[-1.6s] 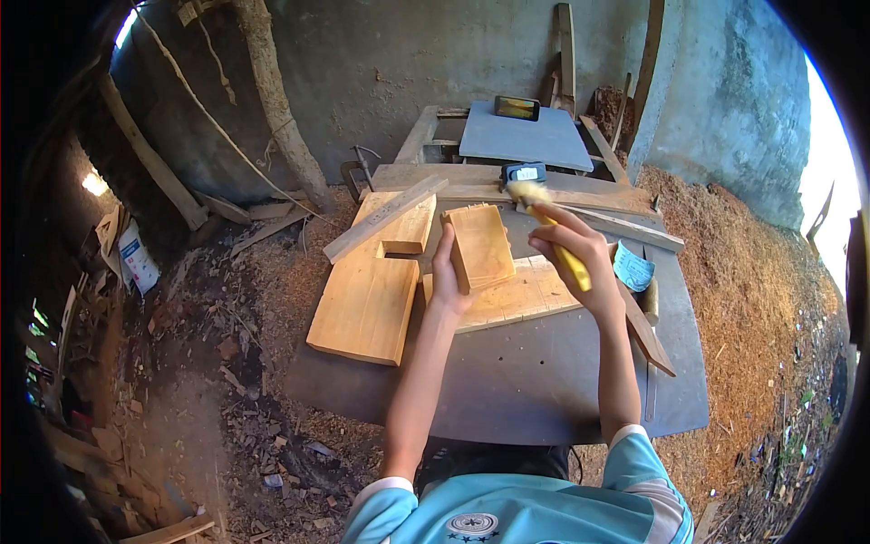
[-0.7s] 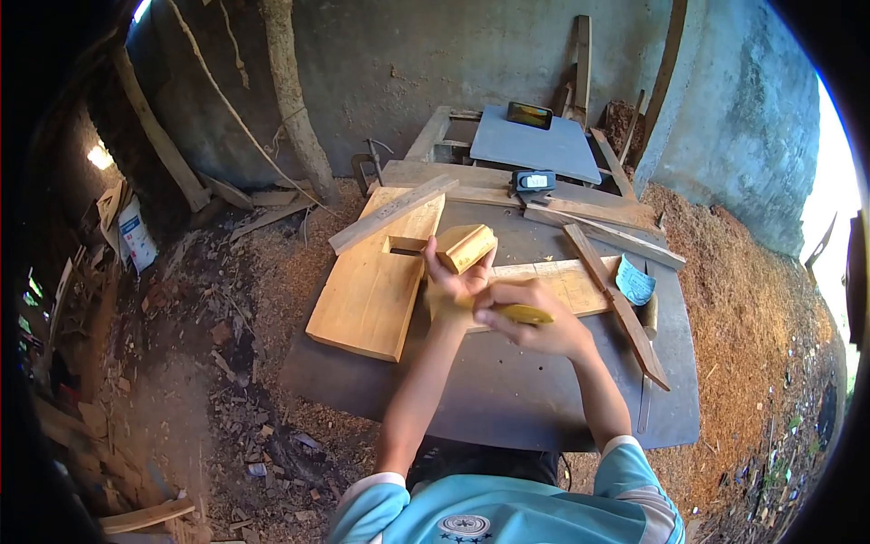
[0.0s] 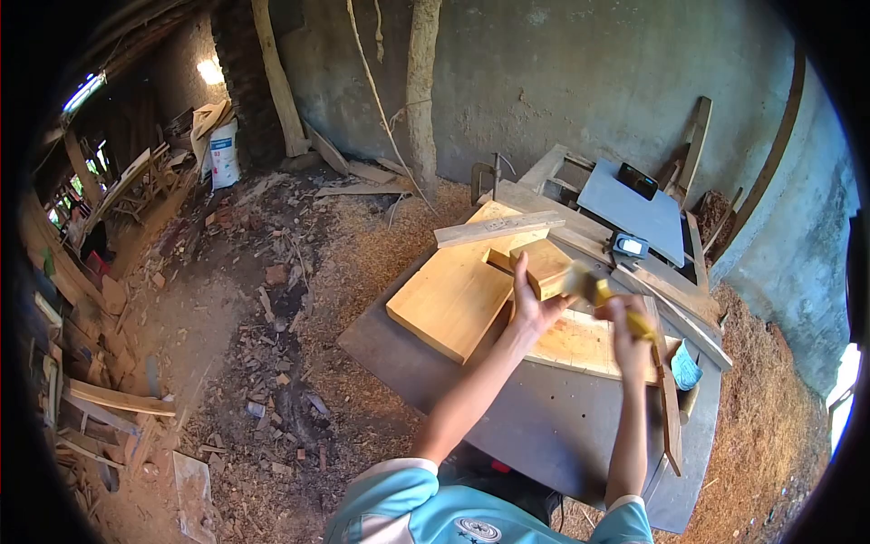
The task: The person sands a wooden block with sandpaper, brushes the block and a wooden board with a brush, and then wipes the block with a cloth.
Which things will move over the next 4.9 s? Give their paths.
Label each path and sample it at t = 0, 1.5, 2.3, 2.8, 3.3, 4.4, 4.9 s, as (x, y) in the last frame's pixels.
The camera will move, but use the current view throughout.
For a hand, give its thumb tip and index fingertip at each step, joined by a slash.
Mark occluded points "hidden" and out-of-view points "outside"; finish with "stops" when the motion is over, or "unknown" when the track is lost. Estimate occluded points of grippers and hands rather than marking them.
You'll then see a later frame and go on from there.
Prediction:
small wooden block: (542, 267) (589, 300) (578, 288) (581, 307) (567, 286) (583, 309) (584, 293)
yellow-handled paintbrush: (606, 298) (647, 308) (618, 340) (649, 303) (608, 355) (668, 315) (656, 332)
left hand: (519, 253)/(556, 253) (580, 272)/(598, 280) (558, 255)/(593, 268) (577, 274)/(600, 286) (558, 259)/(568, 263) (590, 288)/(594, 282) (585, 298)/(584, 262)
right hand: (613, 301)/(610, 305) (635, 314)/(642, 302) (606, 345)/(608, 340) (653, 312)/(652, 315) (603, 365)/(605, 357) (660, 333)/(667, 325) (641, 335)/(648, 332)

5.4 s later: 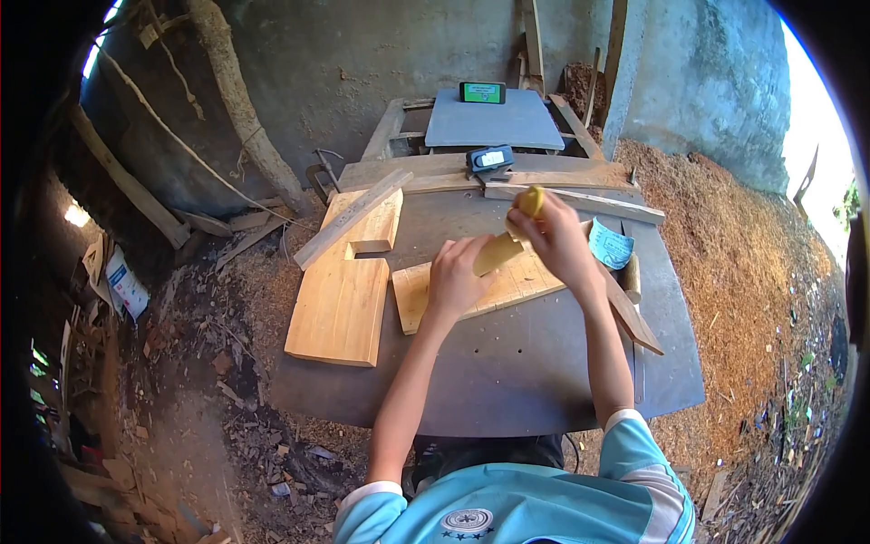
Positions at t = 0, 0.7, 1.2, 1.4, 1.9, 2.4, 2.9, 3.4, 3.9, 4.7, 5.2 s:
small wooden block: (498, 253) (465, 254) (468, 256) (469, 258) (496, 254) (492, 252) (482, 251) (406, 223) (382, 214) (324, 283) (323, 281)
yellow-handled paintbrush: (525, 215) (476, 237) (479, 241) (488, 253) (560, 210) (585, 207) (544, 208) (462, 274) (559, 217) (431, 261) (441, 292)
left hand: (494, 270)/(489, 237) (483, 271)/(468, 231) (482, 274)/(472, 230) (483, 275)/(478, 240) (484, 279)/(481, 241) (486, 277)/(479, 241) (483, 269)/(470, 236) (383, 232)/(407, 221) (355, 224)/(374, 213) (313, 285)/(302, 288) (326, 287)/(310, 279)
right hand: (513, 214)/(520, 205) (476, 241)/(477, 225) (478, 253)/(472, 228) (489, 259)/(484, 234) (551, 214)/(552, 210) (573, 206)/(570, 204) (545, 204)/(545, 200) (462, 292)/(454, 283) (545, 218)/(543, 216) (426, 275)/(414, 270) (418, 270)/(426, 284)

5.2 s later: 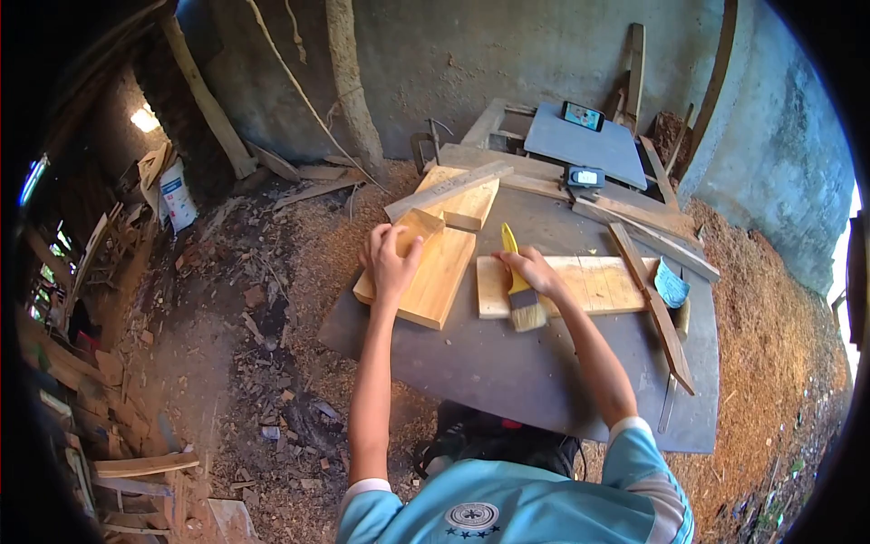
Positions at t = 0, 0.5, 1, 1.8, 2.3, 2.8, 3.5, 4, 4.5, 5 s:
yellow-handled paintbrush: (519, 280) (548, 309) (610, 234) (543, 182) (510, 202) (530, 203) (615, 220) (496, 256) (479, 285) (604, 222)
long light wooden board: (568, 286) (581, 321) (574, 327) stops
left hand: (418, 241)/(403, 230) (417, 241)/(405, 231) (416, 241)/(404, 231) (423, 246)/(406, 229) (422, 246)/(406, 228) (447, 269)/(404, 225) (467, 284)/(451, 235) (456, 285)/(452, 247) (449, 284)/(447, 248) (447, 270)/(444, 244)
right hand: (506, 253)/(507, 269) (533, 288)/(525, 289) (601, 227)/(602, 233) (533, 187)/(531, 182) (507, 200)/(502, 201) (522, 211)/(516, 210) (604, 223)/(600, 220) (497, 267)/(483, 267) (480, 293)/(469, 290) (596, 225)/(593, 222)

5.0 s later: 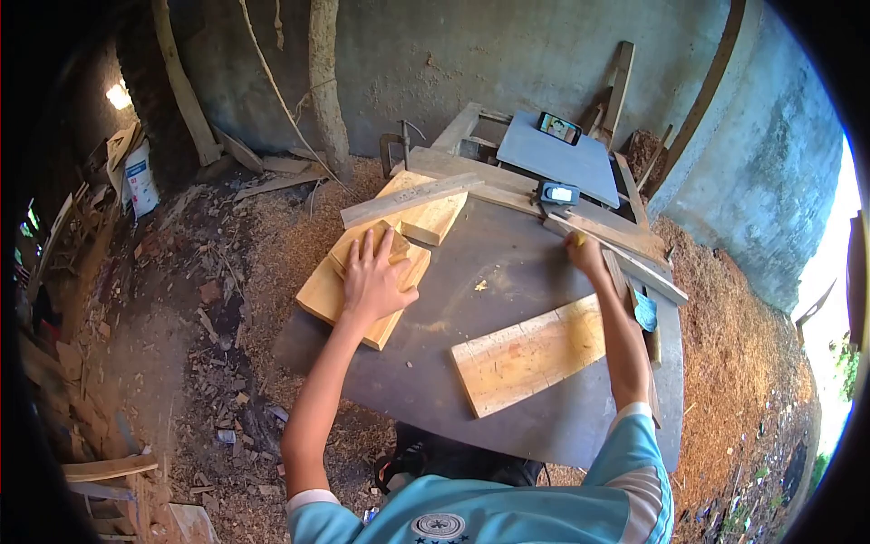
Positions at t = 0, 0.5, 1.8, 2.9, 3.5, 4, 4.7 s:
yellow-handled paintbrush: (575, 241) (535, 222) (500, 277) (416, 335) (316, 404) (378, 436) (459, 386)
long light wooden board: (540, 352) (540, 352) (558, 371) (556, 376) (560, 376) (562, 379) (572, 386)
left hand: (410, 288)/(407, 259) (410, 286)/(403, 262) (513, 457)/(521, 421) (515, 454)/(510, 402) (521, 471)/(518, 426) (517, 470)/(516, 432) (530, 478)/(531, 450)
right hand: (567, 243)/(563, 240) (522, 233)/(517, 227) (492, 289)/(494, 282) (403, 362)/(392, 352) (324, 425)/(309, 417) (383, 447)/(372, 436) (446, 405)/(437, 393)

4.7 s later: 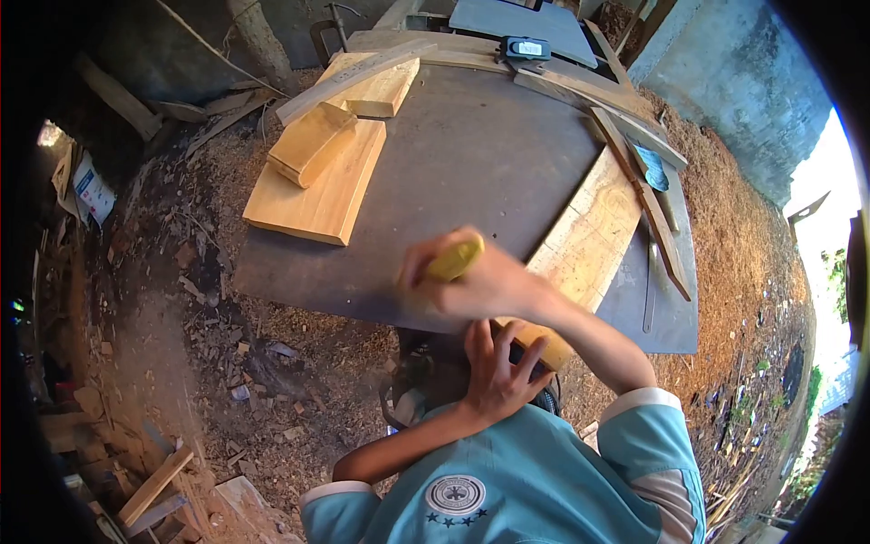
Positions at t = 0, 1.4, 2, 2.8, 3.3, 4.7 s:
yellow-handled paintbrush: (443, 268) (248, 259) (249, 268) (506, 156) (494, 211) (476, 164)
long light wooden board: (579, 254) (551, 228) (513, 202) (512, 203) (523, 187) (506, 200)
left hand: (549, 370)/(545, 336) (515, 335)/(517, 289) (432, 287)/(433, 247) (438, 272)/(429, 172) (477, 259)/(474, 187) (500, 180)/(506, 182)
right hand: (431, 296)/(418, 281) (255, 294)/(250, 284) (242, 307)/(236, 307) (484, 173)/(473, 164) (481, 223)/(482, 200) (625, 218)/(623, 196)

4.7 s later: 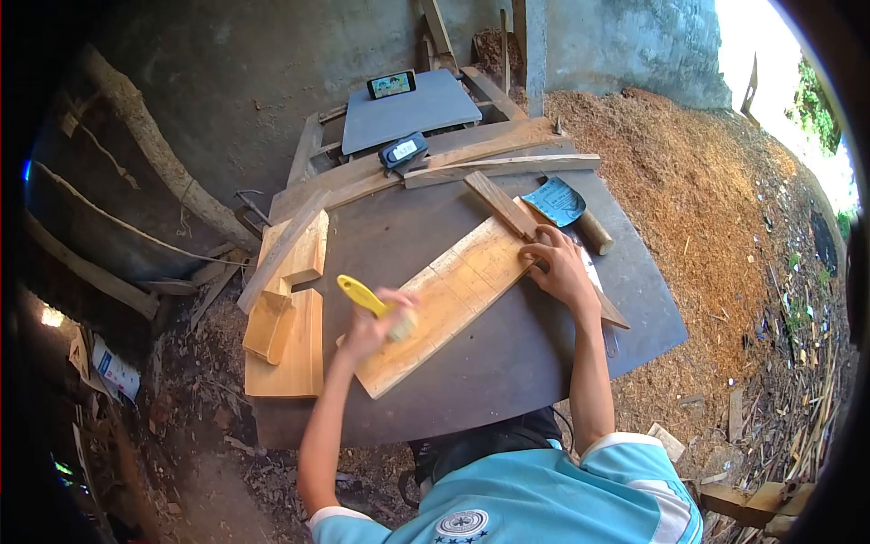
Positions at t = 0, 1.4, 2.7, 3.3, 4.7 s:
yellow-handled paintbrush: (377, 305) (388, 220) (437, 270) (450, 257) (473, 341)
left hand: (402, 307)/(406, 307) (419, 240)/(423, 237) (435, 273)/(439, 261) (435, 277)/(431, 253) (414, 268)/(418, 263)
right hand: (539, 268)/(527, 250) (528, 252)/(521, 242) (642, 271)/(642, 268) (456, 263)/(451, 253) (482, 344)/(465, 336)

